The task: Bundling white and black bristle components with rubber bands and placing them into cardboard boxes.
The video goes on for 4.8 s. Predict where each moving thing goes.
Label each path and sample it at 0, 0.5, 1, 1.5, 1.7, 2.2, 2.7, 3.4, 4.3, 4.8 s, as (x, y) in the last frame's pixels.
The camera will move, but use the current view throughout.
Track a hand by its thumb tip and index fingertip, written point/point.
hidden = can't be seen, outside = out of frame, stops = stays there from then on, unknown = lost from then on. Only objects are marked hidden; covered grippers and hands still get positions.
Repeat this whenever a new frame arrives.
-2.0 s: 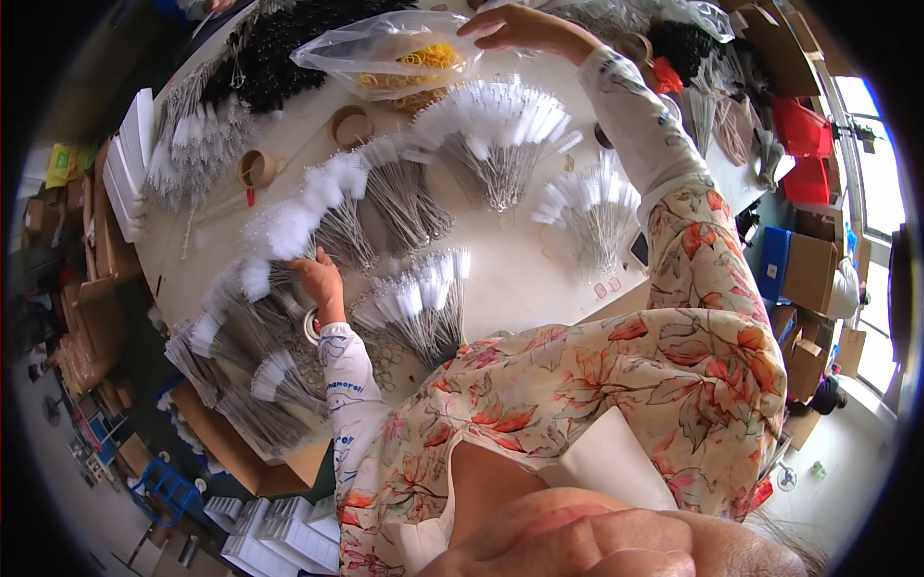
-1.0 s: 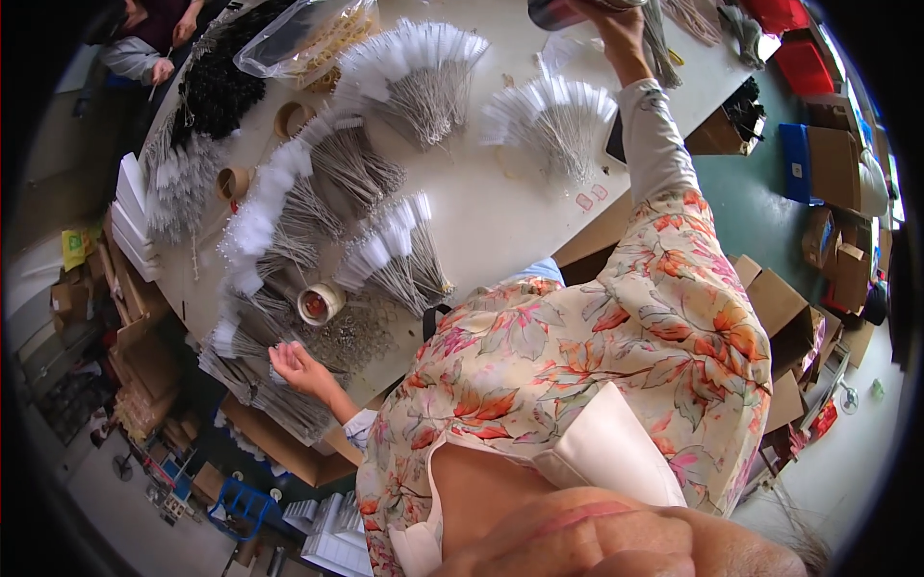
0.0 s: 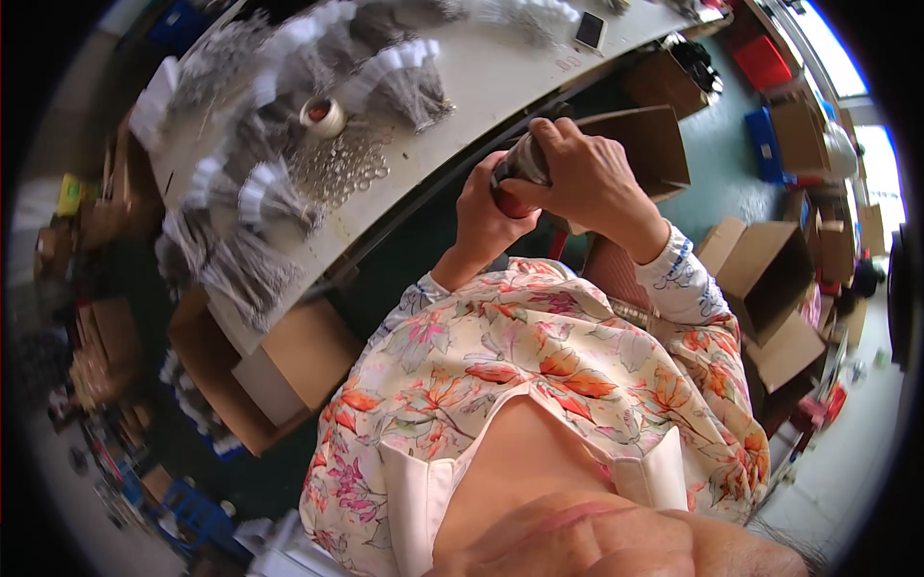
red metal thermos: (517, 188) (551, 259) (578, 425) (604, 564) outside outside outside outside (663, 512) (666, 493)
steel thermos lid: (531, 159) (591, 249) (664, 92) (689, 132) (685, 132) hidden hidden hidden hidden hidden
left hand: (535, 205)/(503, 156) (548, 309)/(564, 223) (596, 417)/(558, 325) (662, 517)/(639, 549) outside unknown
right hand: (516, 191)/(539, 128) (606, 271)/(583, 275) (716, 96)/(628, 56) (715, 132)/(673, 119) (711, 134)/(668, 119) (708, 141)/(670, 127) (704, 146)/(668, 132) (698, 149)/(662, 134) (692, 147)/(657, 135) (690, 147)/(657, 136)

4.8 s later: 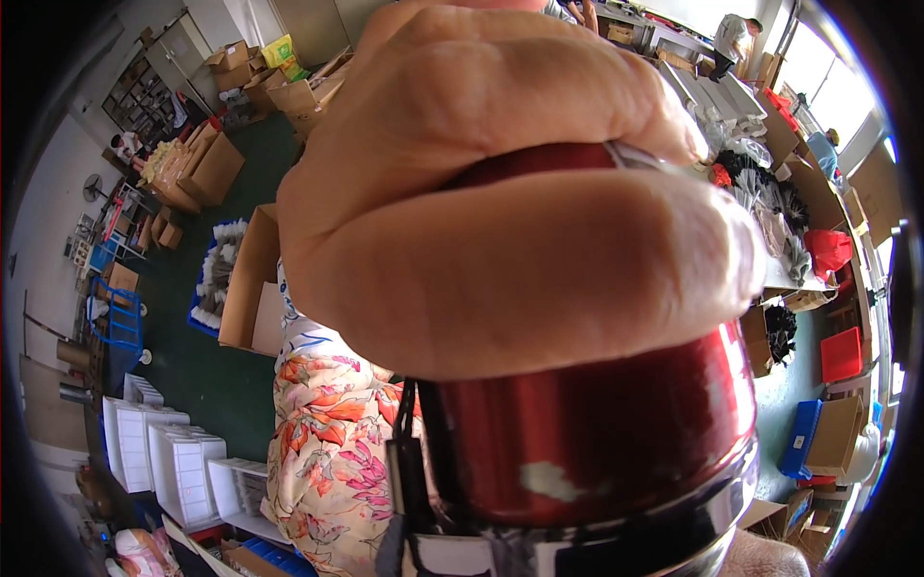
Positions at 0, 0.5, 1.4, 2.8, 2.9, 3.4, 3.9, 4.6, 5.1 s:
red metal thermos: (585, 382) (569, 299) (549, 295) (670, 169) (692, 156) hidden hidden hidden (693, 168)
steel thermos lid: hidden hidden (574, 287) (676, 167) (697, 156) hidden hidden hidden (709, 153)
loose bunch of white brushes: (682, 213) (682, 213) (682, 213) (682, 213) (682, 213) (682, 213) (667, 221) (665, 224) (674, 231)
left hand: (790, 368)/(830, 320) (726, 347)/(782, 265) (520, 340)/(569, 284) (633, 214)/(622, 171) (622, 206)/(612, 189) (609, 230)/(605, 229) (645, 228)/(637, 234) (657, 252)/(657, 254) (621, 269)/(617, 276)
right hand: (726, 365)/(705, 346) (721, 355)/(700, 336) (553, 317)/(551, 251) (666, 171)/(685, 150) (688, 157)/(709, 144) (690, 150)/(709, 147) (671, 250)/(680, 259) (664, 248)/(666, 243) (669, 300)/(677, 290)

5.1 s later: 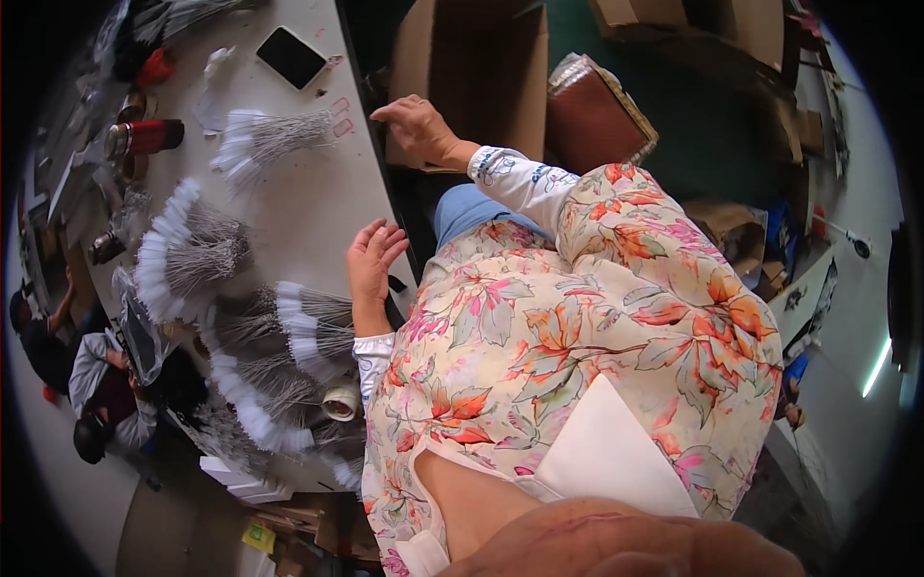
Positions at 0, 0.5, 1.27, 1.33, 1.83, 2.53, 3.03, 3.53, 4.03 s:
large bundle of white brushes: hidden hidden hidden hidden hidden (673, 210) (685, 214) (742, 275) (738, 336)
small bundle of white brushes: hidden hidden hidden hidden hidden hidden (673, 228) (739, 285) (727, 332)
left hand: (381, 228)/(386, 221) (526, 282)/(529, 274) (578, 234)/(576, 232) (584, 230)/(581, 228) (673, 203)/(669, 202) (670, 225)/(664, 202) (682, 226)/(675, 214) (741, 285)/(738, 274) (734, 341)/(729, 325)
right hand: (395, 123)/(378, 115) (624, 334)/(624, 338) (633, 349)/(630, 349) (643, 346)/(641, 346) (723, 325)/(723, 327) (729, 319)/(735, 321) (728, 318)/(735, 321) (728, 314)/(735, 317) (733, 339)/(736, 348)

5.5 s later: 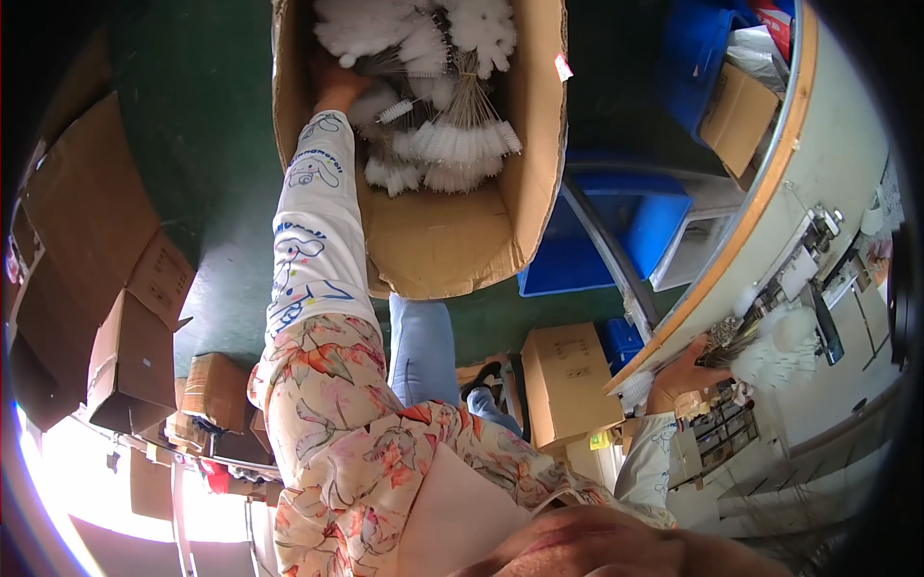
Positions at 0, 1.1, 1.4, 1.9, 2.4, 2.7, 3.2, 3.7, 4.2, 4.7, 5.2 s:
large bundle of white brushes: (762, 343) hidden hidden (286, 468) (370, 482) (395, 473) (406, 480) (424, 516) (422, 511) (439, 510) (444, 506)
small bundle of white brushes: (635, 389) hidden hidden (362, 449) (389, 502) (380, 498) (389, 506) stops
fan-shaped bundle of white brushes: (361, 36) (395, 446) (443, 464) (455, 497) (453, 483) (454, 479) (454, 491) stops
left hand: (367, 84)/(344, 51) (432, 421)/(434, 411) (454, 441)/(457, 436) (457, 480)/(454, 477) (442, 473)/(448, 467) (445, 470)/(449, 464) (428, 501)/(426, 494) (426, 532)/(416, 528) (423, 525)/(419, 521) (433, 520)/(430, 517) (435, 519)/(434, 516)
right hand: (705, 334)/(737, 351) (801, 220)/(781, 191) (569, 169)/(574, 109) (340, 474)/(322, 468) (385, 494)/(371, 501) (394, 484)/(382, 490) (398, 494)/(392, 494) (418, 527)/(416, 522) (420, 525)/(422, 527) (417, 529)/(419, 525) (422, 524)/(420, 522)

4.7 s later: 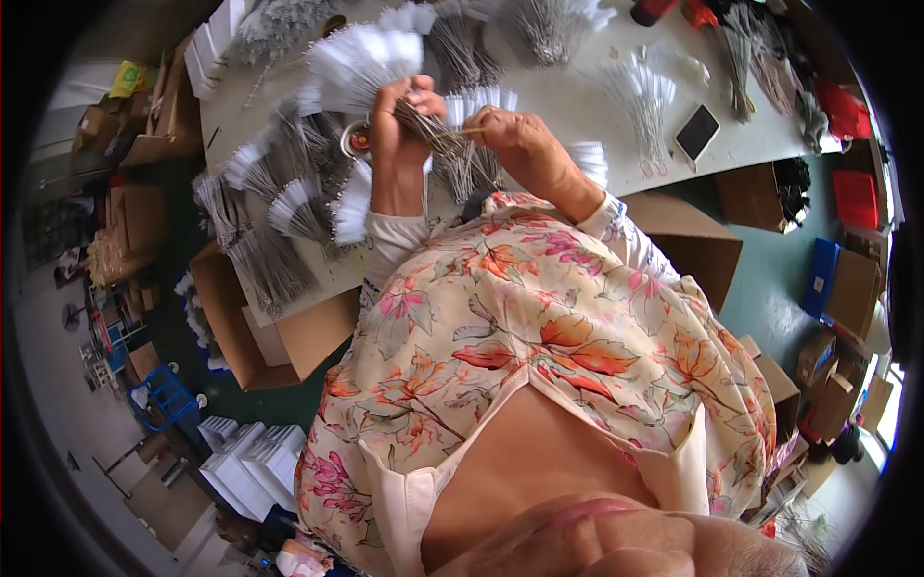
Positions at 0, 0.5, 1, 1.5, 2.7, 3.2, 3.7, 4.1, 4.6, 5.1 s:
large bundle of white brushes: (384, 84) (369, 95) (405, 59) (502, 58) (621, 99) stops
small bundle of white brushes: (585, 163) (585, 163) (585, 163) (585, 163) (585, 163) (585, 163) (578, 166) (576, 85) (309, 119) (350, 122)
black smartphone: (696, 133) (696, 133) (696, 133) (696, 133) (702, 132) (699, 110) (701, 121) stops
yellow rubber band: (522, 150) (522, 150) (522, 150) (522, 150) (522, 150) (522, 150) (531, 150) (496, 152) (407, 163) hidden
left hand: (407, 83)/(419, 80) (397, 77)/(403, 82) (438, 50)/(448, 53) (555, 98)/(559, 88) (514, 140)/(517, 135) (484, 157)/(488, 151) (500, 162)/(506, 158) (517, 152)/(568, 155) (355, 92)/(383, 71) (401, 95)/(417, 91)
right hand: (501, 136)/(490, 148) (475, 165)/(484, 163) (527, 153)/(531, 147) (582, 135)/(592, 90) (671, 133)/(713, 150) (682, 125)/(708, 115) (554, 175)/(552, 156) (601, 101)/(619, 96) (450, 159)/(424, 150) (438, 162)/(429, 160)

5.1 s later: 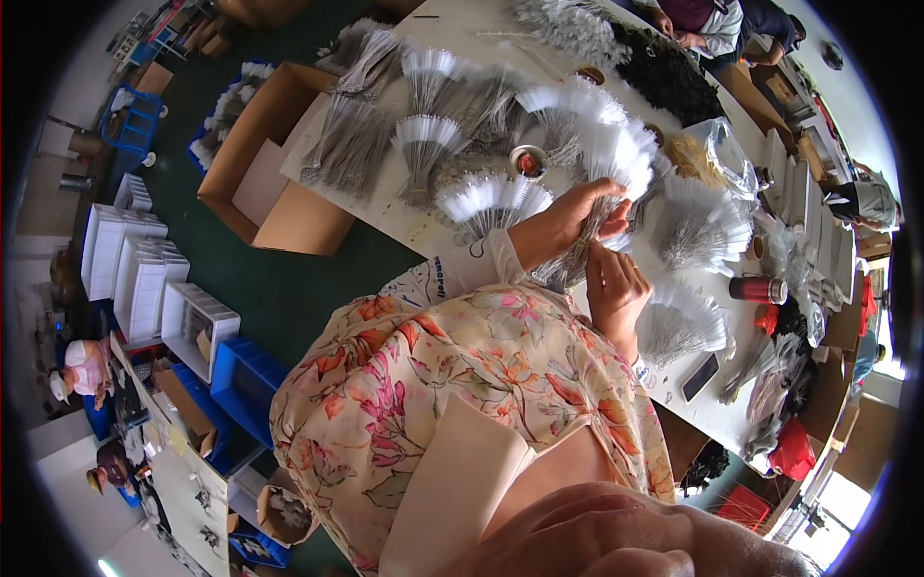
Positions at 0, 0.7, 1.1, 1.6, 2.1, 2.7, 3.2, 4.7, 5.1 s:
small bundle of white brushes: (606, 176) (553, 130) (584, 127) (673, 296) (679, 311) (689, 316) stops
left hand: (623, 192)/(626, 199) (582, 126)/(577, 131) (602, 115)/(592, 124) (658, 330)/(657, 316) (619, 292)/(617, 292) (604, 301)/(609, 296) (614, 312)/(615, 308) (495, 264)/(473, 245) (503, 261)/(492, 247)
right hand: (596, 252)/(599, 246) (589, 248)/(589, 253) (584, 298)/(589, 304) (635, 323)/(657, 308) (662, 333)/(691, 331) (665, 331)/(655, 318) (629, 307)/(633, 300) (628, 237)/(624, 229) (560, 270)/(553, 267)

